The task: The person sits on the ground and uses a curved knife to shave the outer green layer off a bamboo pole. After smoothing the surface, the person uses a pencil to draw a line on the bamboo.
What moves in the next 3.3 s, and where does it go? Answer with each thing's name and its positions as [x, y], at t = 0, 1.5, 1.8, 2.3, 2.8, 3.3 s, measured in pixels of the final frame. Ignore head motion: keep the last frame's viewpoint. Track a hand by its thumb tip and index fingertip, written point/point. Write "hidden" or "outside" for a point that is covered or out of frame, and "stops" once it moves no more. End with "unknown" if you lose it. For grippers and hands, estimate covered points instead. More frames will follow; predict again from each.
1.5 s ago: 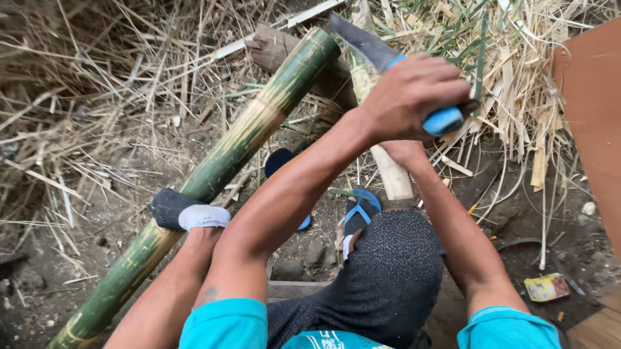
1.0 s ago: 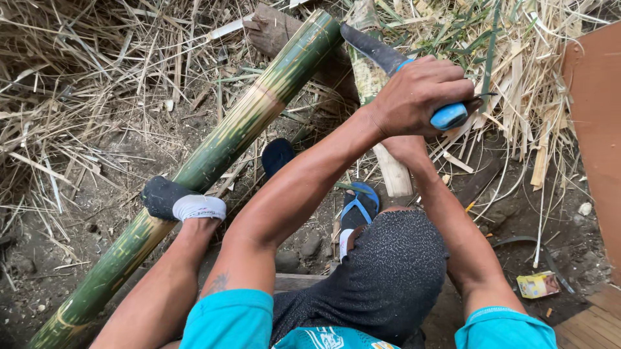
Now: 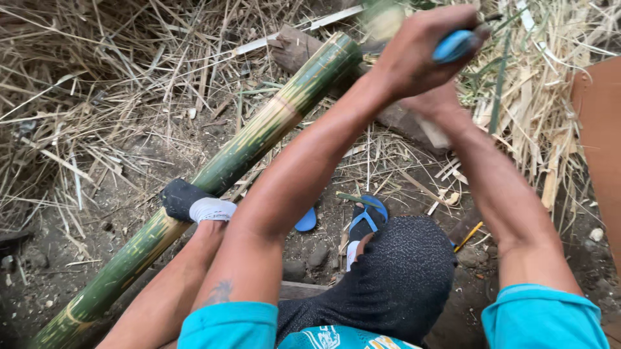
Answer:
knife with blue handle: [412, 47] [256, 53] [409, 97] [432, 117] stops
short bamboo mallet: [390, 34] [327, 132] [410, 173] [406, 128] stops
left hand: [483, 37]/[471, 36] [280, 29]/[279, 44] [468, 123]/[445, 107] [483, 172]/[495, 157] [488, 166]/[491, 152] [482, 174]/[491, 156]
right hand: [413, 67]/[432, 41] [349, 175]/[353, 126] [400, 164]/[419, 137] [405, 171]/[417, 149] [407, 167]/[416, 148] [408, 165]/[414, 149]

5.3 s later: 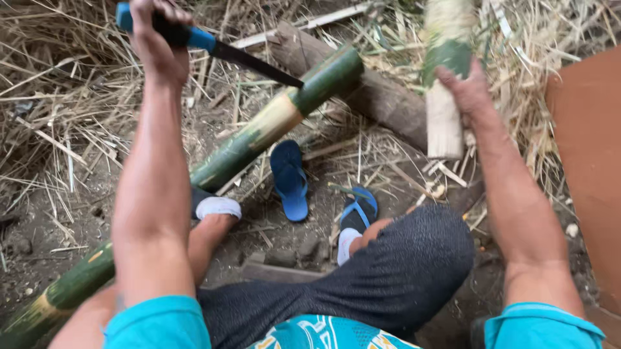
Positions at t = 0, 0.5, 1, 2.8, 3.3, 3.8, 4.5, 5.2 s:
knife with blue handle: [206, 43] [237, 63] [357, 19] hidden [249, 65] [227, 60] [341, 56] [313, 64]
short bamboo mallet: [448, 53] [295, 112] [398, 130] [398, 67] [424, 59] [315, 131] [404, 140] [423, 119]
left hand: outside/[159, 13] outside/[225, 17] [359, 18]/[347, 20] unknown
right hand: [435, 72]/[456, 49] [309, 147]/[314, 109] [389, 167]/[411, 137] [400, 91]/[416, 62] [400, 87]/[427, 46] [335, 173]/[339, 121] [396, 181]/[420, 152] [416, 157]/[442, 127]

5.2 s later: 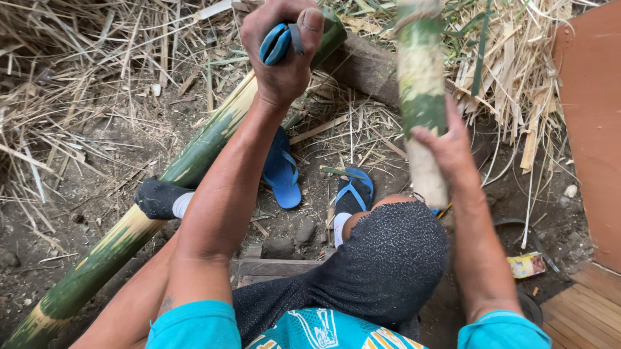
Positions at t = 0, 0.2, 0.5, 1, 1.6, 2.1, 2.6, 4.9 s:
knife with blue handle: [278, 44] [284, 62] [329, 44] [222, 49] [206, 101] [123, 108] [275, 33] hidden
short bamboo mallet: [421, 85] [467, 24] [360, 53] [353, 55] [345, 57] [364, 92] [374, 107] [357, 61]
left hand: [317, 20]/[317, 28] [320, 33]/[320, 45] [361, 24]/[345, 33] [177, 42]/[184, 54] [216, 78]/[223, 83] outside/[33, 80] [347, 38]/[331, 43] unknown
right hand: [415, 130]/[444, 91] [433, 48]/outside [353, 83]/[370, 22] unknown

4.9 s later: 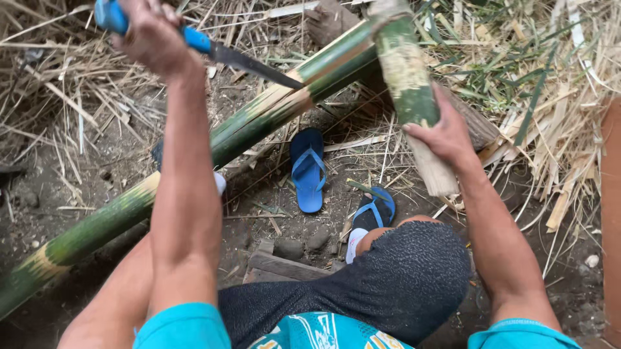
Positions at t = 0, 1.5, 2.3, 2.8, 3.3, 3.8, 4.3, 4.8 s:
knife with blue handle: hidden [411, 91] [313, 66] [232, 50] [326, 71] [441, 98] [440, 107] [429, 101]
short bamboo mallet: [408, 82] [515, 75] [353, 85] [551, 76] [314, 121] [410, 129] [408, 124] [409, 117]
right hand: [402, 128]/[432, 80] [484, 89]/[526, 65] [356, 137]/[382, 88] [529, 82]/[579, 46] [329, 167]/[339, 116] [406, 174]/[424, 150] stops

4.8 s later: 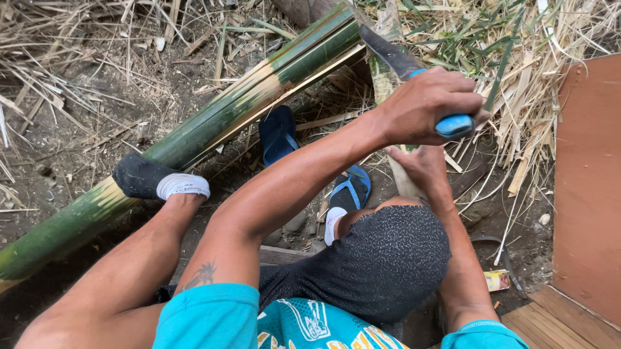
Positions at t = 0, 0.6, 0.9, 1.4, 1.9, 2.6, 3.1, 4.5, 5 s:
knife with blue handle: [413, 73] [388, 85] [265, 98] [169, 79] [582, 207] [418, 158] [410, 154] stops
short bamboo mallet: [390, 89] [316, 56] [382, 53] [335, 80] [400, 79] [353, 147] [335, 157] stops
long green bamboo pole: [184, 143] [184, 143] [184, 143] [184, 143] [184, 143] [184, 143] [184, 143] [223, 161] [233, 153]
yellow pencil: [454, 216] [454, 216] [454, 216] [454, 216] [454, 216] [454, 216] [450, 198] [347, 81] [346, 81]
left hand: [482, 122]/[471, 112] [455, 72]/[441, 63] [267, 73]/[266, 78] [120, 18]/[125, 17] [424, 210]/[465, 208] [400, 163]/[405, 140] [323, 63]/[319, 32] [302, 142]/[306, 95] [307, 145]/[302, 91]
right hand: [390, 149]/[407, 127] [345, 122]/[364, 70] [376, 103]/[415, 58] [346, 143]/[372, 96] [437, 156]/[423, 126] [379, 170]/[410, 159] [425, 194]/[426, 197] [351, 95]/[349, 81] [340, 96]/[348, 93]

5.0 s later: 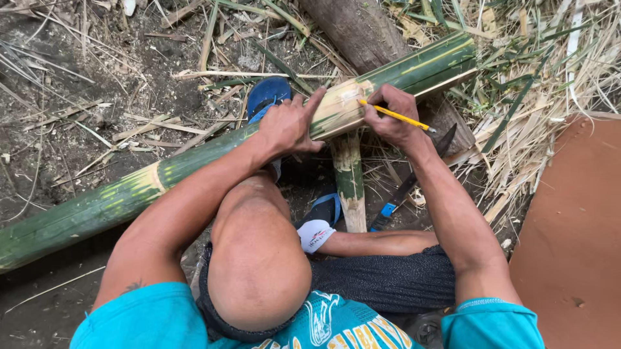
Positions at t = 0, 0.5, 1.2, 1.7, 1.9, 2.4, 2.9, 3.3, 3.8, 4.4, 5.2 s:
yellow pencil: [396, 115] [393, 111] [388, 130] [391, 134] [389, 136] [380, 136] [406, 112] [396, 116] [397, 109] [396, 109] [388, 108]
left hand: [317, 149]/[321, 86] [316, 148]/[319, 85] [314, 144]/[315, 83] [311, 142]/[315, 83] [311, 137]/[312, 85] [312, 135]/[314, 84] [328, 129]/[332, 63] [325, 121]/[330, 60] [326, 120]/[331, 58] [321, 112]/[326, 62] [321, 112]/[326, 61]
right hand: [366, 105]/[375, 105] [364, 103]/[373, 103] [359, 109]/[367, 110] [361, 107]/[370, 109] [361, 109]/[370, 108] [357, 108]/[365, 109] [366, 90]/[376, 90] [363, 91]/[372, 87] [359, 89]/[370, 91] [359, 89]/[369, 90] [355, 88]/[365, 91]

